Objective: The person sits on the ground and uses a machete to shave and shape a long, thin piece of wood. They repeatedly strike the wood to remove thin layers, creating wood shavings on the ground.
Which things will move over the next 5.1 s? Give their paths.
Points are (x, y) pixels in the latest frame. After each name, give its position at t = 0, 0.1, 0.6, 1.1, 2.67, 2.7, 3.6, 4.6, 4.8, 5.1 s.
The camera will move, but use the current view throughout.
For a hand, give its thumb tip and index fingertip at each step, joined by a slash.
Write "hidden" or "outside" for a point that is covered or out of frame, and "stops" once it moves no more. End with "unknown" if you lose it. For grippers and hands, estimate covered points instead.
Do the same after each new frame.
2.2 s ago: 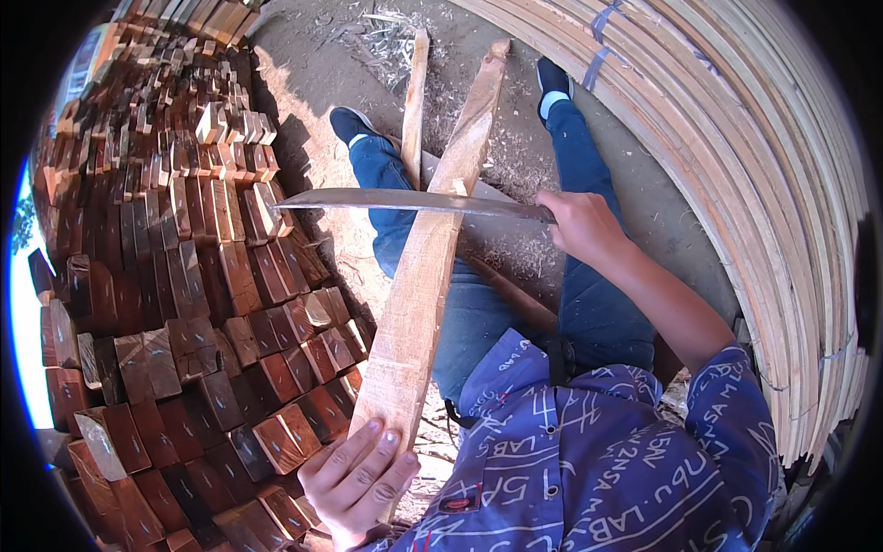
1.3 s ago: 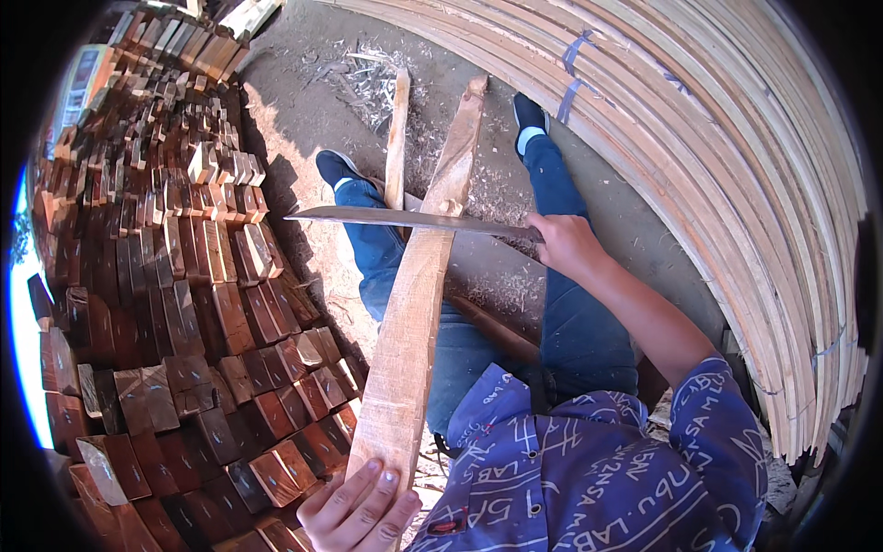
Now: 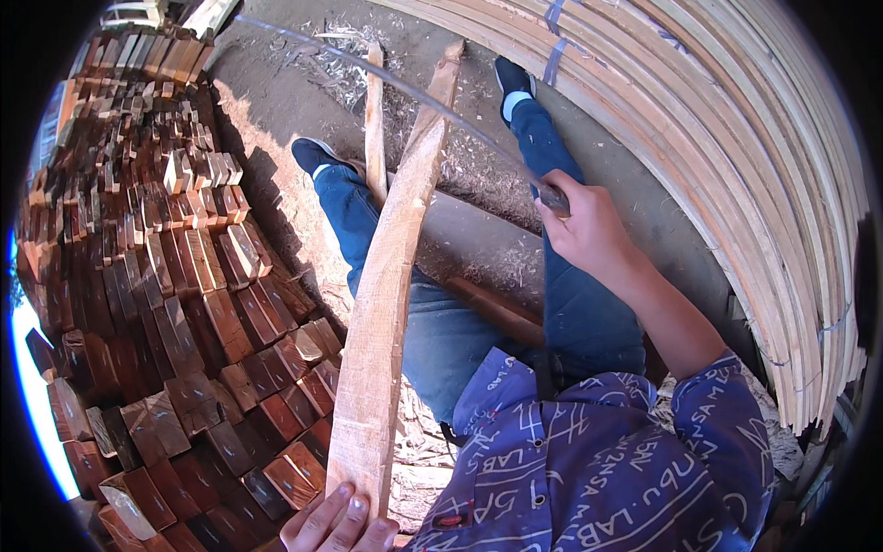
long steel machete: (430, 102) (359, 186) (369, 306) (372, 296) (434, 172) (431, 169) (435, 160) (366, 292) (421, 187) (365, 253)
long tapered wooden plank: (385, 283) (387, 275) (386, 281) (380, 284) (387, 275) (390, 275) (369, 300) (371, 297) (382, 300) (374, 289)
left hand: (386, 521)/(380, 512) (388, 523)/(379, 514) (388, 517)/(383, 507) (385, 503)/(377, 498) (398, 504)/(392, 496) (401, 503)/(394, 490) (377, 473)/(364, 463) (383, 473)/(368, 459) (399, 468)/(389, 463) (392, 479)/(377, 472)
right hand: (543, 211)/(542, 190) (522, 243)/(517, 219) (512, 276)/(500, 262) (510, 251)/(494, 237) (535, 198)/(526, 182) (540, 187)/(531, 172) (532, 221)/(526, 202) (505, 270)/(489, 252) (527, 217)/(519, 200) (501, 250)/(490, 231)

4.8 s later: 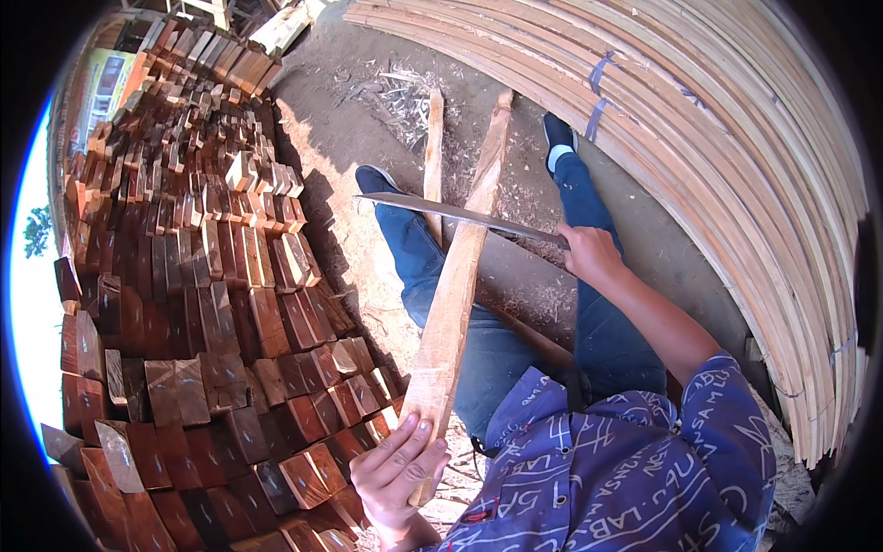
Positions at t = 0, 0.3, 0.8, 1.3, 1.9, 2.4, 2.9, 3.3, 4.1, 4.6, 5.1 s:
long steel machete: (480, 218) (429, 266) (432, 238) (445, 222) (623, 196) (495, 213) (488, 229) (458, 264) (414, 330) (413, 337) (415, 306)
long tapered wooden plank: (455, 290) (451, 279) (446, 257) (447, 246) (438, 300) (449, 348) (449, 338) (446, 328) (450, 322) stops
left hand: (446, 449)/(440, 439) (441, 455)/(431, 442) (427, 448)/(414, 433) (434, 435)/(428, 419) (407, 494)/(397, 477) (424, 516)/(396, 495) (425, 522)/(403, 506) (416, 529)/(394, 505) (417, 522)/(386, 496) (421, 522)/(388, 492) (415, 522)/(379, 493)
right hand: (567, 250)/(562, 234) (545, 274)/(538, 256) (547, 253)/(539, 235) (554, 241)/(547, 223) (648, 267)/(651, 262) (558, 297)/(567, 288) (554, 273)/(565, 269) (547, 290)/(549, 277) (522, 329)/(527, 311) (529, 319)/(531, 306) (531, 313)/(531, 300)

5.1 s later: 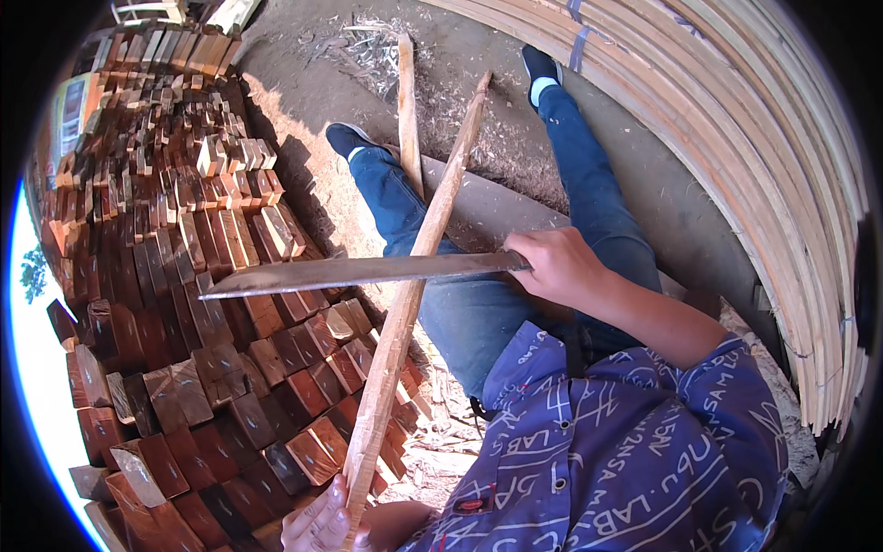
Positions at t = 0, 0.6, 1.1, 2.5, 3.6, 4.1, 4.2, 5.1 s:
long steel machete: (389, 269) (388, 218) (304, 335) (446, 199) (381, 250) (389, 249) (354, 297) (373, 240)
long tapered wooden plank: (411, 287) (391, 279) (397, 283) (412, 299) (407, 300) (408, 300) (405, 301) (405, 307)
left hand: (396, 514)/(357, 486) (288, 507)/(263, 488) (297, 510)/(281, 485) (329, 506)/(318, 498) (319, 504)/(315, 498) stops
right hand: (518, 266)/(517, 252) (488, 268)/(506, 262) (460, 344)/(456, 315) (520, 243)/(528, 240) (485, 277)/(492, 269) (493, 277)/(499, 267) (476, 299)/(484, 290) (486, 269)/(488, 254)

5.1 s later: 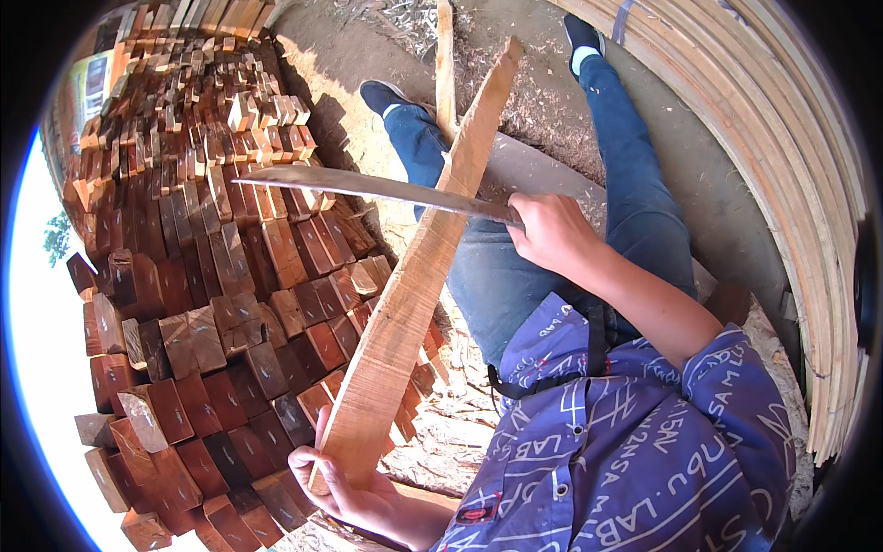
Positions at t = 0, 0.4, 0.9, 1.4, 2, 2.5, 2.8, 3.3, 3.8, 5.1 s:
long steel machete: (400, 192) (433, 179) (439, 174) (440, 174) (410, 198) (597, 113) (417, 86) (423, 182) (428, 176) (443, 161)
long tapered wooden plank: (426, 259) (424, 257) (426, 250) (427, 248) (424, 251) (425, 251) (421, 243) (428, 245) (416, 251) (385, 281)
left hand: (311, 458)/(309, 451) (312, 454)/(312, 448) (306, 446)/(307, 442) (307, 447)/(308, 442) (311, 448)/(310, 445) (304, 446)/(305, 440) (295, 449)/(296, 444) (312, 444)/(312, 440) (328, 438)/(330, 436) (322, 440)/(324, 433)
right hand: (515, 230)/(518, 215) (530, 212)/(538, 203) (534, 210)/(541, 203) (538, 205)/(540, 197) (518, 237)/(524, 227) (602, 158)/(609, 161) (509, 163)/(521, 160) (518, 216)/(525, 207) (518, 209)/(526, 200) (529, 196)/(533, 191)

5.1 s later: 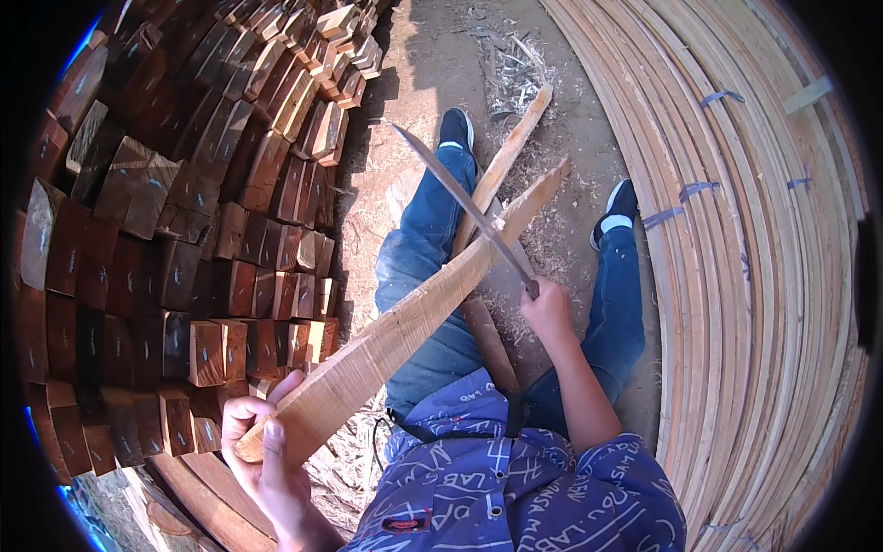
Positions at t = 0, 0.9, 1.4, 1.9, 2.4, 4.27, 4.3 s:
long steel machete: (479, 218) (430, 242) (577, 194) (440, 242) (442, 248) (455, 182) (426, 190)
long tapered wooden plank: (435, 301) (451, 298) (438, 308) (425, 332) (462, 317) (453, 280) (443, 288)
left hand: (271, 418)/(265, 406) (285, 425)/(279, 414) (326, 399)/(306, 367) (340, 415)/(331, 394) (372, 439)/(358, 411) (320, 424)/(278, 411) (323, 425)/(282, 413)
right hand: (522, 293)/(526, 291) (504, 314)/(510, 304) (565, 286)/(569, 295) (510, 328)/(518, 329) (523, 329)/(535, 329) (515, 303)/(528, 306) (508, 302)/(522, 304)

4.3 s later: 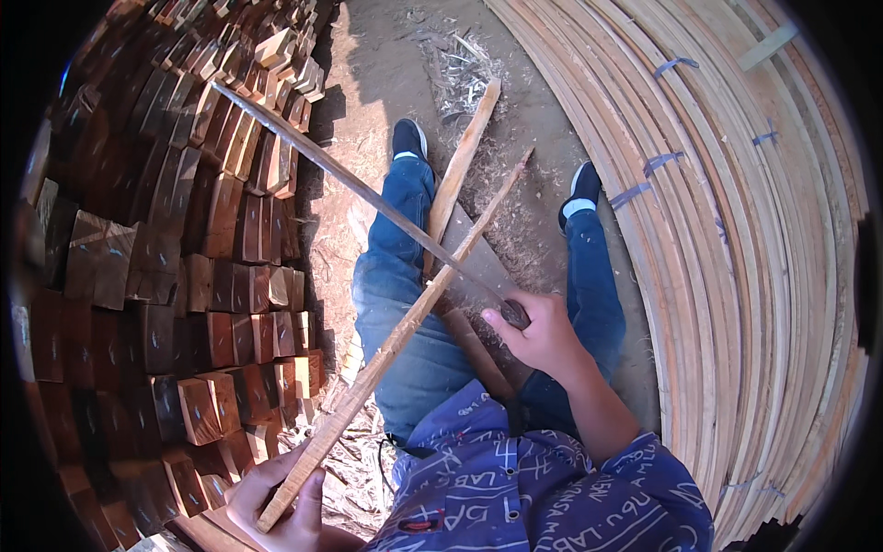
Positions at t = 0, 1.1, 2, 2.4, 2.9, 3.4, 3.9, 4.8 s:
long steel machete: (386, 208) (467, 224) (597, 265) (537, 246) (382, 261) (558, 246) (491, 227) (365, 269)
long tapered wooden plank: (417, 313) (403, 310) (418, 283) (408, 294) (428, 348) (429, 341) (444, 315) (413, 297)
left hand: (322, 470)/(279, 464) (305, 458)/(288, 445) (293, 445)/(282, 435) (268, 422)/(252, 411) (337, 468)/(319, 451) (336, 470)/(316, 455) (320, 482)/(290, 457) (280, 447)/(267, 431)
right hand: (487, 312)/(502, 311) (533, 287)/(539, 281) (595, 311)/(605, 322) (549, 325)/(553, 343) (461, 347)/(481, 338) (528, 327)/(546, 334) (516, 308)/(526, 310) (450, 332)/(469, 331)

